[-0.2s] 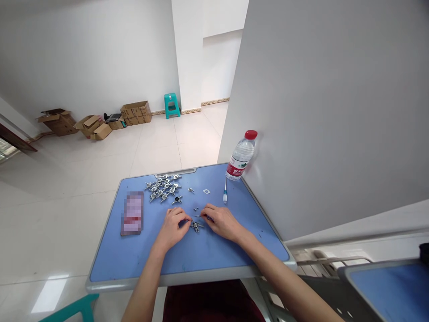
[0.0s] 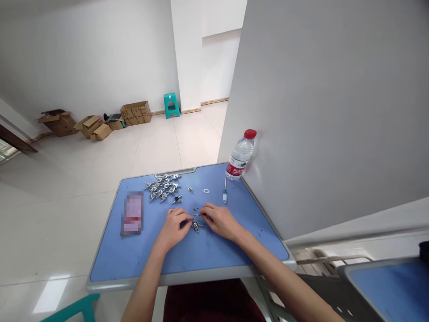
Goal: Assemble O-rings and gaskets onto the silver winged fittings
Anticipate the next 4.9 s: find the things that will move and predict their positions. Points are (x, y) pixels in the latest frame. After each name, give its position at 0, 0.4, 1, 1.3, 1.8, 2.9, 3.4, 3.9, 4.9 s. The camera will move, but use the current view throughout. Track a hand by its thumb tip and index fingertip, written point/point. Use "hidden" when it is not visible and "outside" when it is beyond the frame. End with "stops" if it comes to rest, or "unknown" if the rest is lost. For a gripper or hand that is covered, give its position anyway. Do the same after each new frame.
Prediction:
left hand: (189, 221)/(194, 222) (186, 220)/(189, 225) (197, 230)/(197, 221) (197, 227)/(197, 225) (199, 230)/(196, 225) (198, 227)/(198, 227) stops
right hand: (204, 215)/(200, 217) (202, 216)/(198, 220) (207, 222)/(201, 224) (204, 229)/(206, 228) (204, 230)/(207, 229) (204, 227)/(208, 232) stops

